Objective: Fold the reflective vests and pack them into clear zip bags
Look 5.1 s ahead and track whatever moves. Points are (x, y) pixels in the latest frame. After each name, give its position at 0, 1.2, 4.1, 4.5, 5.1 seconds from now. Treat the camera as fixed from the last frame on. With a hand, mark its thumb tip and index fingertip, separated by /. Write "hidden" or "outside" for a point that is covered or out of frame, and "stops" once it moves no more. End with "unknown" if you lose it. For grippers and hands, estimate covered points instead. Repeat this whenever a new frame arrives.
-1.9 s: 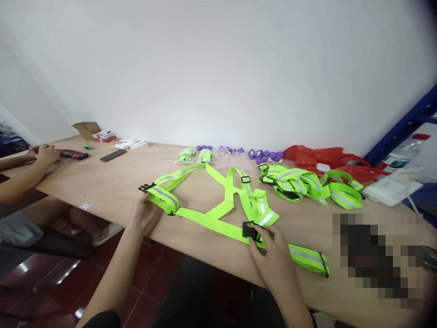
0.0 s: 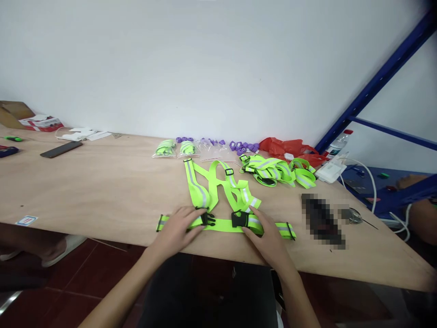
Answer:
neon green reflective strap vest: (224, 197) (222, 200) (223, 208) (220, 206) (219, 205)
left hand: (203, 226)/(206, 209) (159, 231)/(161, 205) (112, 219)/(118, 207) (116, 216)/(121, 206) (134, 224)/(138, 208)
right hand: (246, 224)/(248, 206) (289, 238)/(285, 224) unknown

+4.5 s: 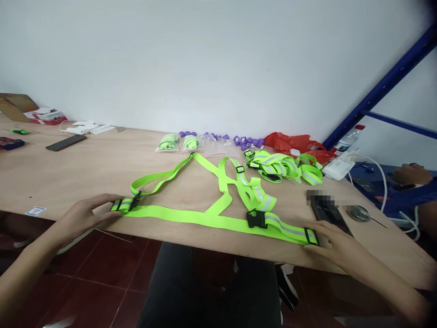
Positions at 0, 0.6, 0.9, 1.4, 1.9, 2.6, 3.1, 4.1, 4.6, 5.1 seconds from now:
neon green reflective strap vest: (224, 200) (223, 200) (223, 200) (222, 199) (214, 189) (213, 192) (213, 193) (208, 195) stops
left hand: (121, 208)/(125, 198) (138, 216)/(143, 201) (135, 218)/(140, 202) (127, 220)/(139, 203) (138, 220)/(141, 201) (159, 224)/(170, 205) (149, 224)/(161, 208) (140, 224)/(154, 208) (149, 226)/(161, 208) (149, 225)/(160, 208)
right hand: (305, 241)/(299, 225) (159, 228)/(164, 212) (152, 218)/(154, 207) (169, 214)/(168, 206) (185, 216)/(187, 210) (181, 222)/(181, 216) (186, 224)/(184, 217) (199, 224)/(196, 219) (200, 230)/(198, 217) (191, 228)/(186, 214)

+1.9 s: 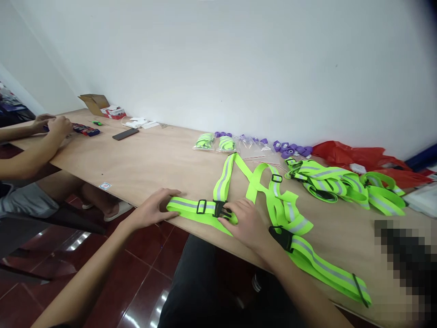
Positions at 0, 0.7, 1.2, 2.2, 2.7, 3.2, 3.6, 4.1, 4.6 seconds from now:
left hand: (178, 211)/(182, 194) (198, 220)/(208, 204) (188, 218)/(200, 205) (180, 216)/(193, 203) (187, 219)/(198, 205) (187, 218)/(198, 205) (184, 218)/(196, 205) (186, 216)/(198, 203) (192, 220)/(202, 205)
right hand: (221, 217)/(224, 212) (216, 222)/(218, 216) (222, 225)/(221, 218) (235, 229)/(232, 223) (234, 235)/(234, 222) (225, 231)/(222, 215) (227, 229)/(223, 215) (236, 228)/(234, 217) (236, 238)/(235, 212)

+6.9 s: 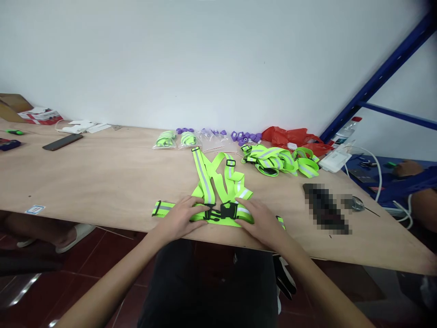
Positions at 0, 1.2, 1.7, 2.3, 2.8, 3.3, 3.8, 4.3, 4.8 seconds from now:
left hand: (208, 222)/(211, 210) (203, 216)/(208, 208) (204, 217)/(209, 208) (202, 215)/(206, 207) (201, 216)/(207, 208) (203, 218)/(207, 207) (211, 221)/(213, 205) (226, 166)/(218, 170) (229, 170)/(230, 164)
right hand: (238, 217)/(234, 199) (239, 220)/(237, 207) (236, 221)/(234, 208) (237, 219)/(236, 208) (237, 220)/(236, 208) (237, 220)/(234, 211) (234, 222)/(232, 210) stops

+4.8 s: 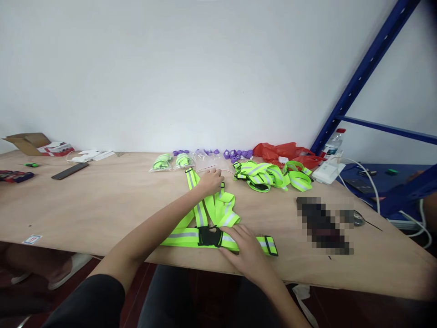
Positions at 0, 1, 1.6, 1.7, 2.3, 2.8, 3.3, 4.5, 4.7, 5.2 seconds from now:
neon green reflective strap vest: (212, 212) (211, 212) (209, 212) (209, 211) (209, 212) (212, 219) (211, 215) (204, 218) (203, 216) (203, 204)
left hand: (220, 189)/(221, 182) (213, 164)/(212, 161) (209, 159)/(209, 155) (209, 159)/(208, 155) (212, 160)/(213, 156) (222, 170)/(224, 167) (210, 162)/(210, 158) (191, 175)/(190, 170) (193, 171)/(190, 167) (194, 164)/(194, 160)
right hand: (224, 246)/(219, 230) (226, 248)/(213, 230) (227, 250)/(216, 234) (227, 249)/(216, 233) (228, 250)/(216, 234) (230, 253)/(217, 232) (229, 249)/(217, 234) (202, 212)/(198, 203) (198, 219)/(195, 201) (205, 215)/(197, 201)

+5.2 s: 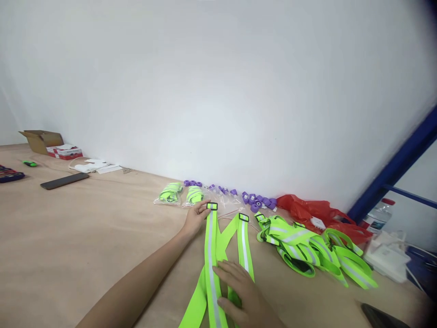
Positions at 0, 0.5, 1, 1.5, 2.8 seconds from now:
neon green reflective strap vest: (218, 278) (220, 292) (224, 306) (228, 314) (231, 326)
left hand: (213, 209)/(211, 201) (227, 217)/(225, 206) (254, 239)/(253, 227) (259, 245)/(254, 232) (253, 248)/(253, 236)
right hand: (220, 303)/(210, 270) (224, 277)/(221, 275) (228, 281)/(220, 272) (240, 262)/(241, 258) (238, 261)/(242, 253)

